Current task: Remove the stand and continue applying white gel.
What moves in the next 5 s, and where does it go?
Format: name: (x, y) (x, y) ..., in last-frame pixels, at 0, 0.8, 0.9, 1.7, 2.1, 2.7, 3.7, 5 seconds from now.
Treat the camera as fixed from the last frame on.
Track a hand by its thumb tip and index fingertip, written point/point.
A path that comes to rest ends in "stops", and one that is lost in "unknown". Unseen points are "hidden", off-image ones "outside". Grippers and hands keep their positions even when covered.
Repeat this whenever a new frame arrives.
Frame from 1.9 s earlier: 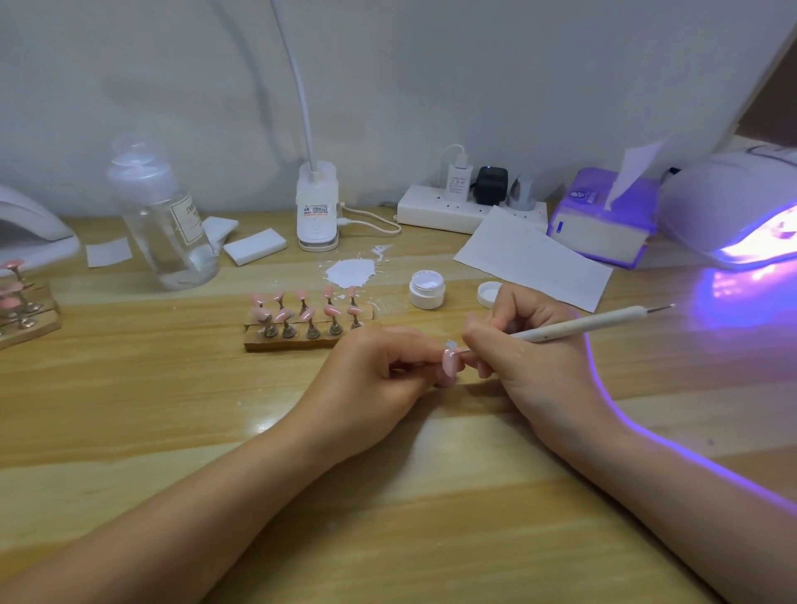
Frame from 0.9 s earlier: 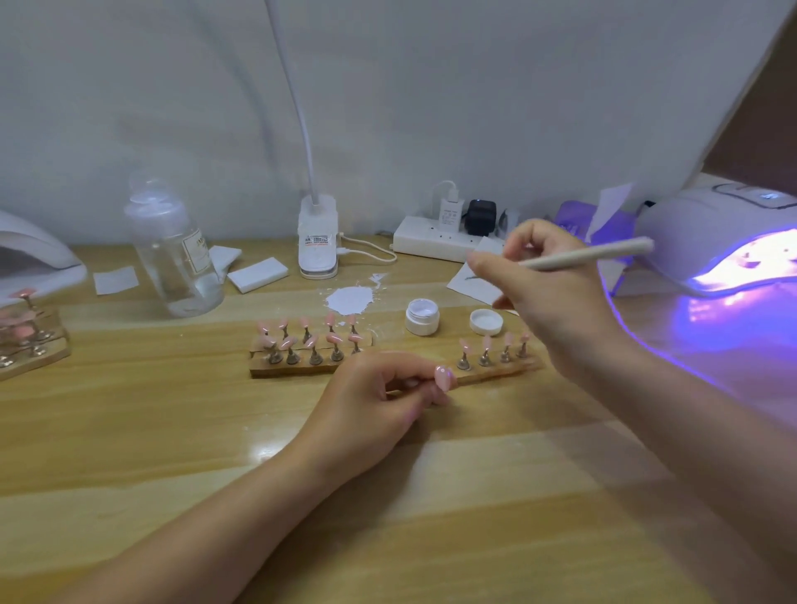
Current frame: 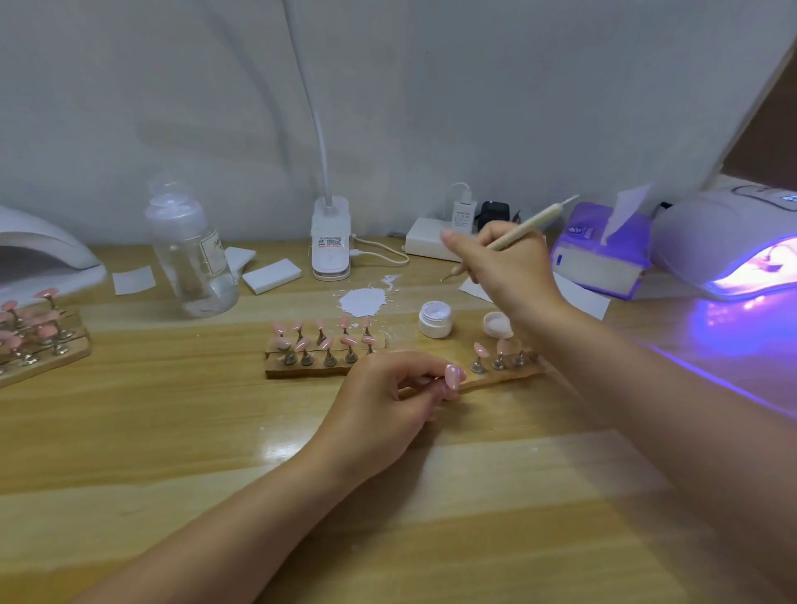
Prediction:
white dotting tool: (511, 237) (573, 356) (568, 356) (562, 354) (560, 353) (559, 353) (568, 262) (528, 258)
right hand: (442, 229)/(470, 259) (467, 322)/(518, 368) (464, 333)/(509, 368) (465, 352)/(504, 370) (464, 351)/(502, 367) (466, 351)/(506, 372) (464, 232)/(502, 276) (454, 230)/(476, 268)

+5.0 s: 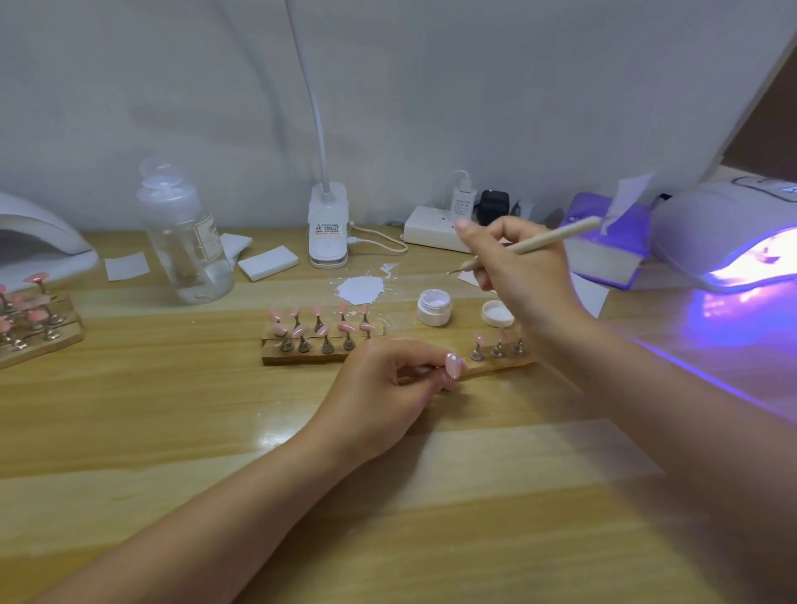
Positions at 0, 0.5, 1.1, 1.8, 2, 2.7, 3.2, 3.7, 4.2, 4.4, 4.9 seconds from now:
white dotting tool: (529, 244) (577, 343) (563, 340) (560, 340) (560, 340) (563, 340) (573, 342) (561, 342) stops
left hand: (451, 367)/(467, 370) (455, 368)/(470, 371) (452, 375)/(480, 379) (453, 375)/(484, 382) (452, 377)/(482, 385) (452, 377)/(481, 380) (453, 376)/(486, 367) (455, 377)/(478, 380) (455, 377)/(483, 375) (452, 378)/(478, 376) (451, 379)/(476, 378)
right hand: (455, 215)/(477, 254) (461, 304)/(510, 356) (457, 339)/(498, 365) (455, 349)/(495, 371) (456, 347)/(494, 370) (459, 343)/(497, 366) (465, 334)/(501, 359) (459, 351)/(500, 375) stops

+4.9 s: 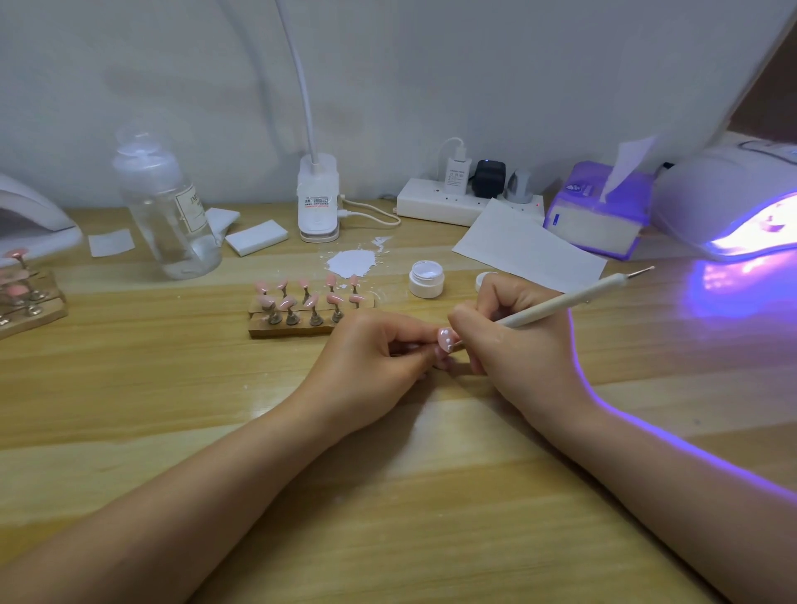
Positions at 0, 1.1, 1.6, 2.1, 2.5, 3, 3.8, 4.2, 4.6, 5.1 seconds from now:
white dotting tool: (553, 305) (564, 305) (554, 304) (554, 305) (562, 304) (563, 305) (553, 305) (555, 304) (593, 300) (622, 300)
left hand: (441, 349)/(467, 348) (442, 351)/(470, 343) (441, 352)/(477, 350) (439, 352)/(476, 347) (439, 355)/(472, 352) (437, 351)/(472, 347) (443, 349)/(469, 353) (442, 348)/(469, 342) (450, 334)/(466, 329) (451, 328)/(456, 311)
right hand: (446, 320)/(487, 342) (456, 300)/(492, 327) (448, 313)/(488, 332) (450, 315)/(490, 336) (450, 286)/(488, 322) (447, 289)/(490, 324) (449, 320)/(487, 340) (457, 316)/(495, 334) (507, 242)/(520, 302) (529, 223)/(549, 275)

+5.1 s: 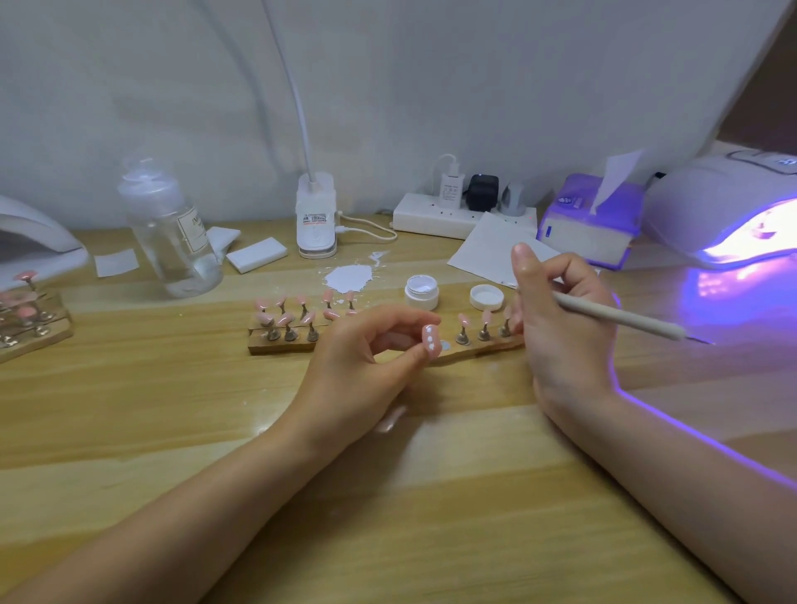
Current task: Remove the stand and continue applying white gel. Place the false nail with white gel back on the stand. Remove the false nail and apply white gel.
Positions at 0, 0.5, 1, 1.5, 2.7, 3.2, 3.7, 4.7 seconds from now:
white dotting tool: (606, 313) (601, 302) (588, 296) (585, 297) (607, 278) (465, 217) (442, 231) (575, 308)
pink false nail on metal stand: (431, 340) (451, 329) (446, 331) (439, 331) (439, 331) (439, 331) (439, 331) hidden
pink false nail on metal stand: (463, 329) (463, 329) (463, 329) (463, 329) (430, 303) (425, 303) (427, 304) (447, 327)
left hand: (443, 342)/(447, 326) (457, 327)/(460, 335) (453, 332)/(456, 341) (474, 338)/(469, 305) (442, 311)/(449, 303) (434, 312)/(439, 309) (435, 314)/(443, 310) (457, 327)/(476, 309)
right hand: (516, 239)/(536, 290) (558, 241)/(549, 254) (552, 251)/(537, 254) (548, 254)/(535, 257) (557, 210)/(546, 220) (407, 217)/(448, 243) (412, 239)/(437, 254) (462, 258)/(489, 322)

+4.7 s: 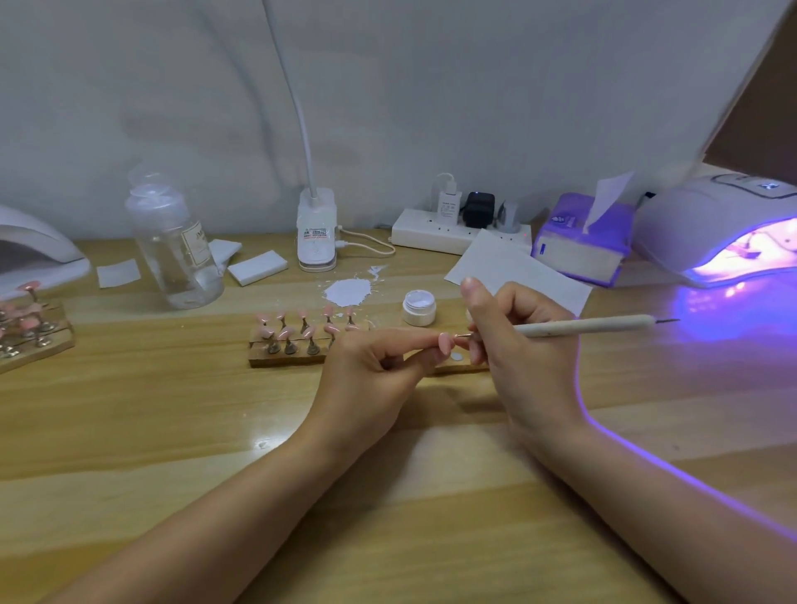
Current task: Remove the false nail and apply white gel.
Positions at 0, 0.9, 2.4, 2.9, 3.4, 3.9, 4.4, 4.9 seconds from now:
left hand: (454, 344)/(473, 327) (456, 351)/(474, 339) (457, 353)/(472, 335) (458, 353)/(475, 329) (460, 354)/(478, 336) (455, 356)/(472, 354) (459, 354)/(472, 340) (456, 357)/(471, 343)
right hand: (459, 278)/(485, 339) (453, 316)/(481, 351) (452, 317)/(479, 355) (453, 317)/(483, 356) (465, 306)/(492, 336) (457, 321)/(490, 359) (453, 322)/(488, 361) (454, 323)/(483, 361)

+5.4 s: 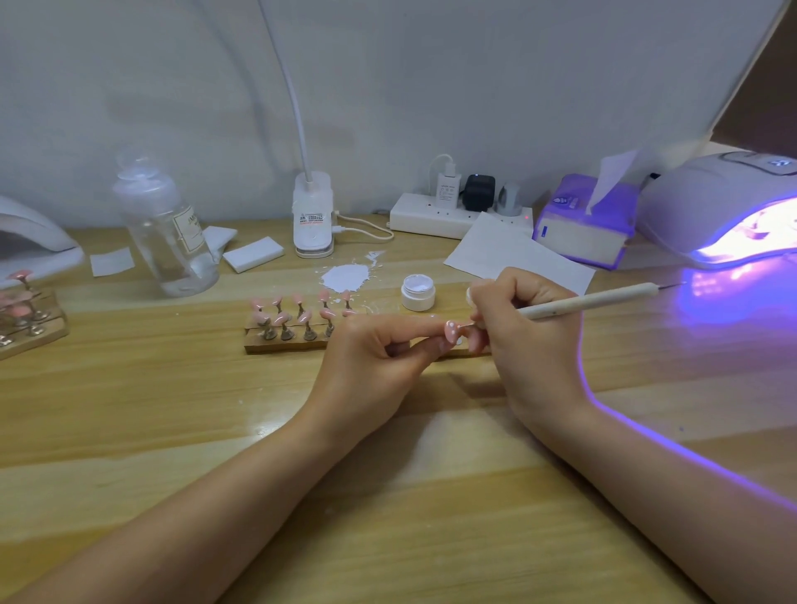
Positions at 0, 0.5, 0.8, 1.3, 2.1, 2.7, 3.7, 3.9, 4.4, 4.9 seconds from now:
white dotting tool: (572, 305) (570, 311) (560, 309) (556, 310) (558, 311) (559, 304) (554, 306) (554, 307) (550, 297) (548, 303)
pink false nail on metal stand: (451, 333) (444, 323) (444, 323) (443, 324) (444, 325) (444, 325) (444, 327) (444, 327) (439, 318) (441, 320)
left hand: (464, 333)/(479, 319) (455, 325)/(473, 311) (457, 325)/(474, 298) (456, 326)/(474, 312) (456, 325)/(471, 294) (462, 325)/(478, 303) (457, 330)/(472, 300) (458, 328)/(472, 300) (449, 325)/(462, 310) (451, 324)/(465, 309)
right hand: (462, 282)/(489, 326) (444, 284)/(486, 290) (454, 301)/(492, 317) (446, 309)/(490, 320) (451, 312)/(494, 318) (455, 291)/(502, 319) (457, 306)/(496, 323) (456, 306)/(491, 325) (452, 295)/(486, 295) (449, 298)/(498, 316)

